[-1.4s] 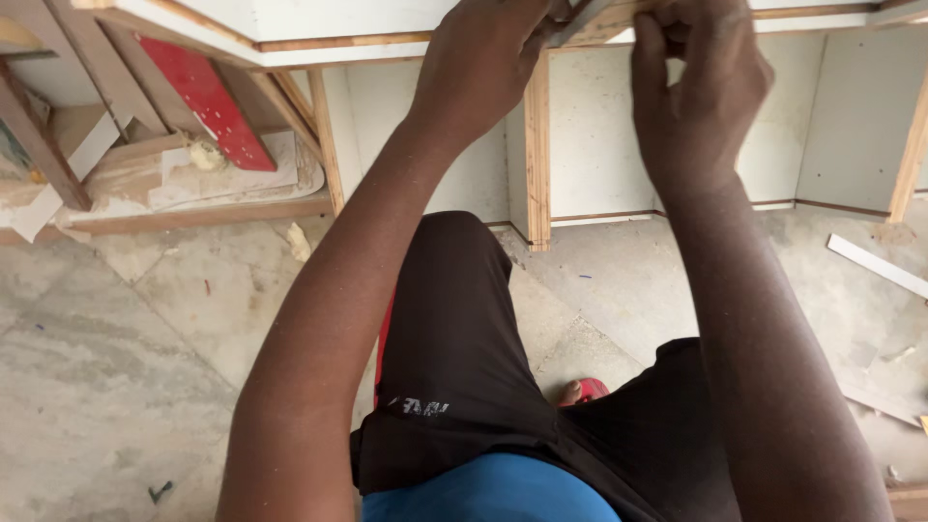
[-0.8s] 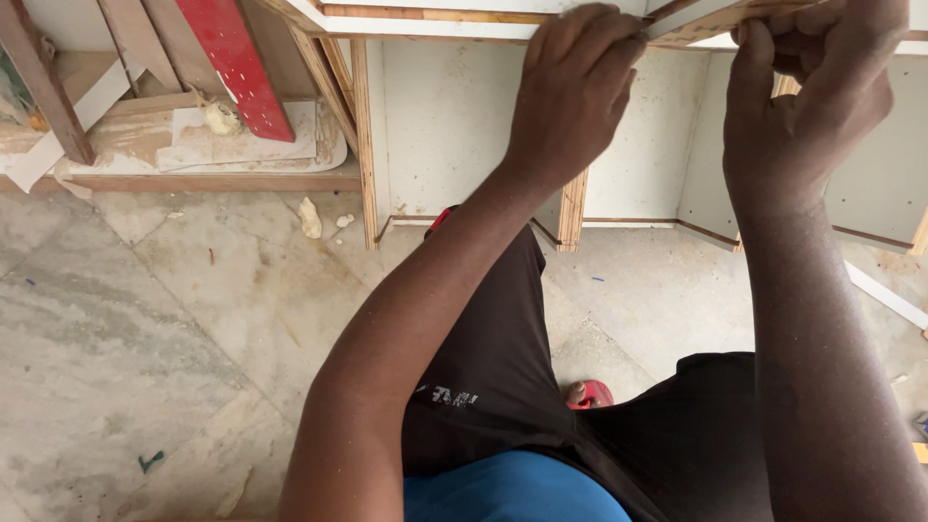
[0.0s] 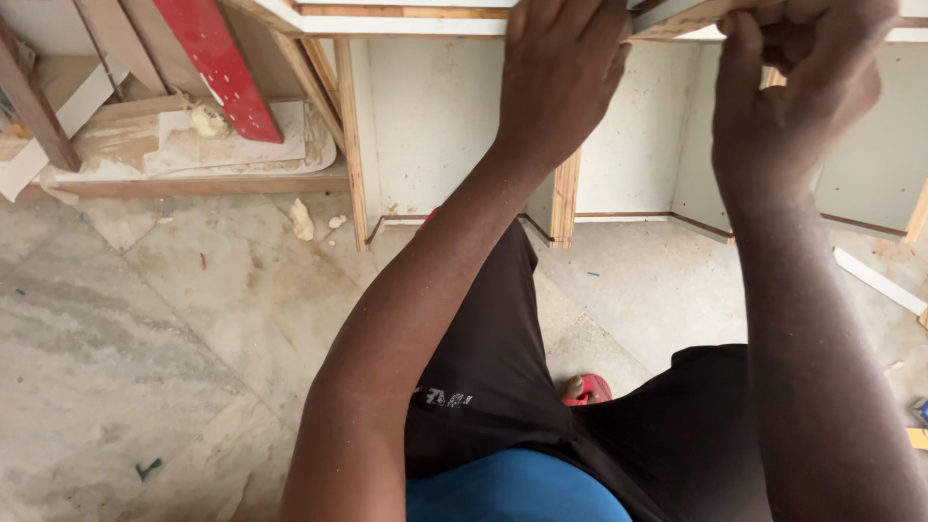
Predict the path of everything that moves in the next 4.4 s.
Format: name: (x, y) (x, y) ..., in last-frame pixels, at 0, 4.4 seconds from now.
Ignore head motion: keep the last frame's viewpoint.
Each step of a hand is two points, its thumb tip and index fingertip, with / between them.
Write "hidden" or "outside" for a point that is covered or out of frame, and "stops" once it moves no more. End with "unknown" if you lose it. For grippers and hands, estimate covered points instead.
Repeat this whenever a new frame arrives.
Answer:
gold laminate strip with printed protective film: (693, 16) outside
right hand: (757, 36)/outside outside

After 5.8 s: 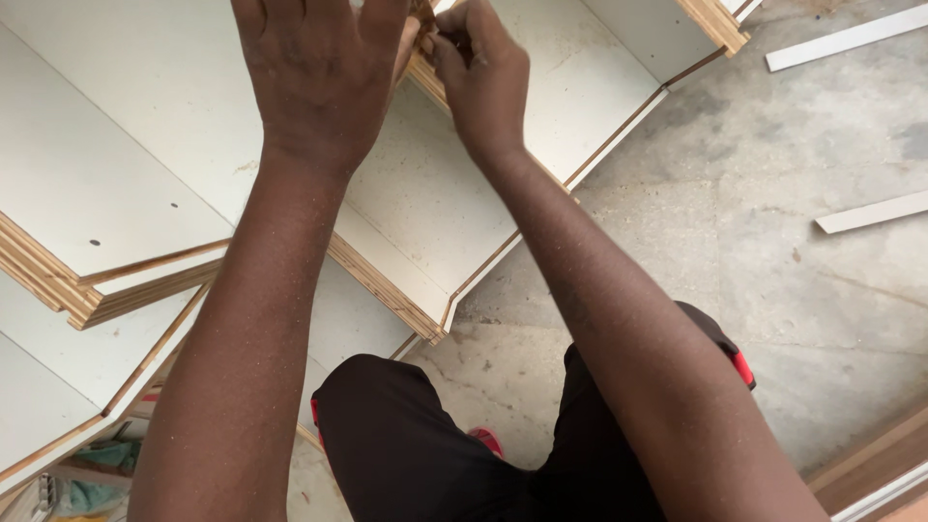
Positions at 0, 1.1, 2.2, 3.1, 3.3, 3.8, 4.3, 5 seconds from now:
gold laminate strip with printed protective film: (419, 13) hidden hidden hidden hidden outside outside outside
left hand: (393, 30)/outside (367, 41)/outside (409, 10)/outside outside outside outside (367, 55)/(372, 20) (384, 47)/outside
right hand: (434, 33)/(440, 26) (431, 43)/(441, 35) (424, 69)/(450, 38) (426, 55)/(450, 26) (424, 59)/(448, 23) outside outside outside

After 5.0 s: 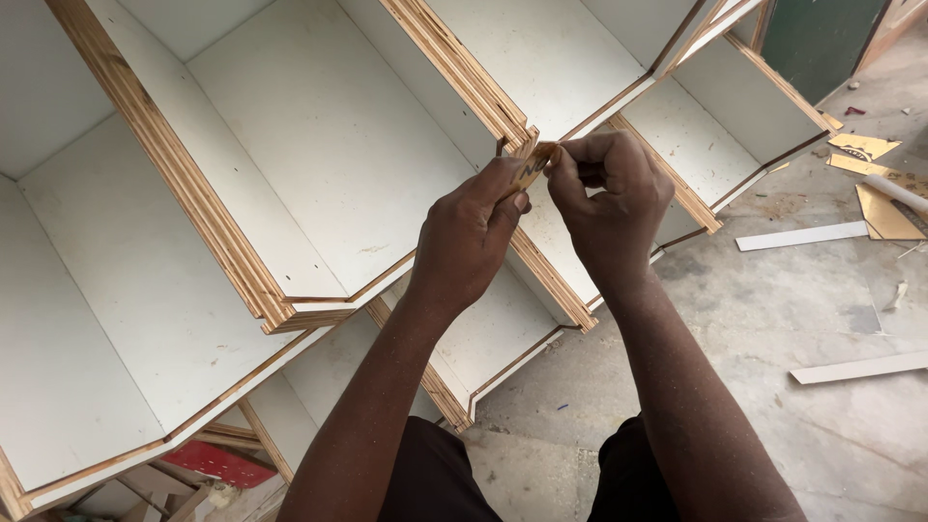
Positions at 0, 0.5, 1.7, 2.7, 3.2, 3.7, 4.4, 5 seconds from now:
gold laminate strip with printed protective film: (529, 165) (511, 161) (510, 157) (524, 163) (528, 162) (526, 161) (519, 181) (513, 161)
left hand: (523, 194)/(524, 165) (512, 183)/(522, 181) (502, 175)/(509, 185) (513, 178)/(519, 184) (513, 178)/(516, 188) (512, 178)/(507, 189) (522, 175)/(511, 183) (504, 164)/(495, 147)
right hand: (561, 142)/(571, 160) (543, 161)/(556, 163) (573, 137)/(580, 137) (574, 145)/(554, 160) (587, 143)/(557, 158) (588, 142)/(561, 146) (564, 156)/(565, 140) (572, 157)/(573, 150)

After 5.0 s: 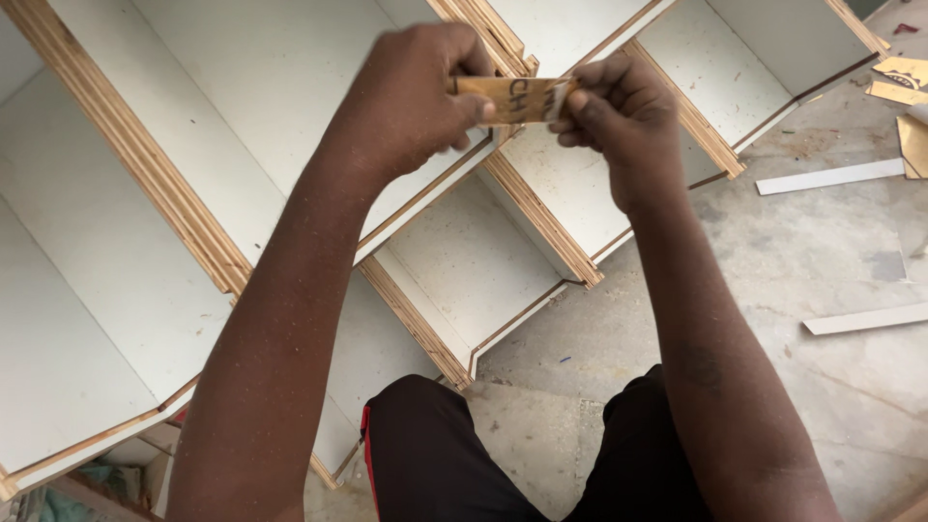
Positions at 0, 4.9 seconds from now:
left hand: (496, 104)/(485, 83) (506, 180)/(497, 169)
right hand: (577, 93)/(578, 85) (471, 184)/(498, 145)

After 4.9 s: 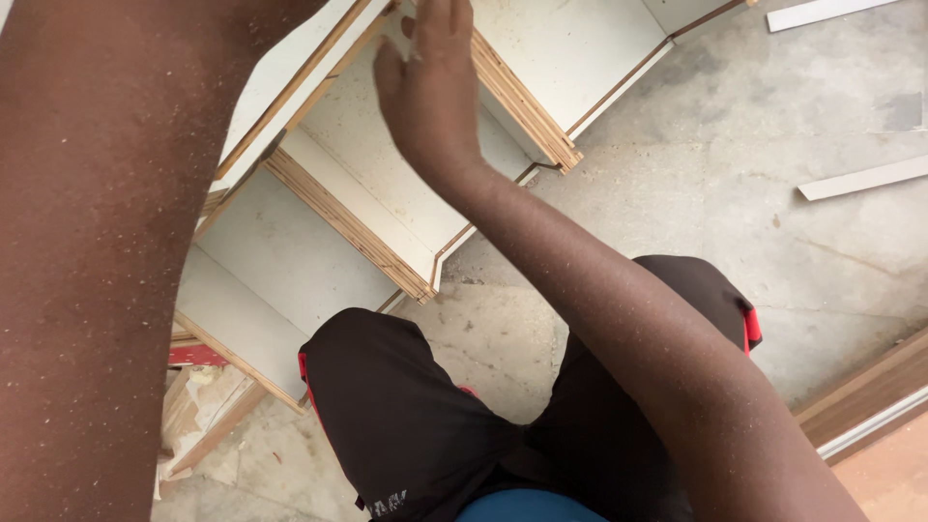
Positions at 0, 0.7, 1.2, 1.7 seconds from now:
left hand: (434, 18)/(419, 0) (436, 4)/outside outside unknown
right hand: (395, 38)/outside (355, 58)/outside (385, 62)/outside (397, 49)/outside

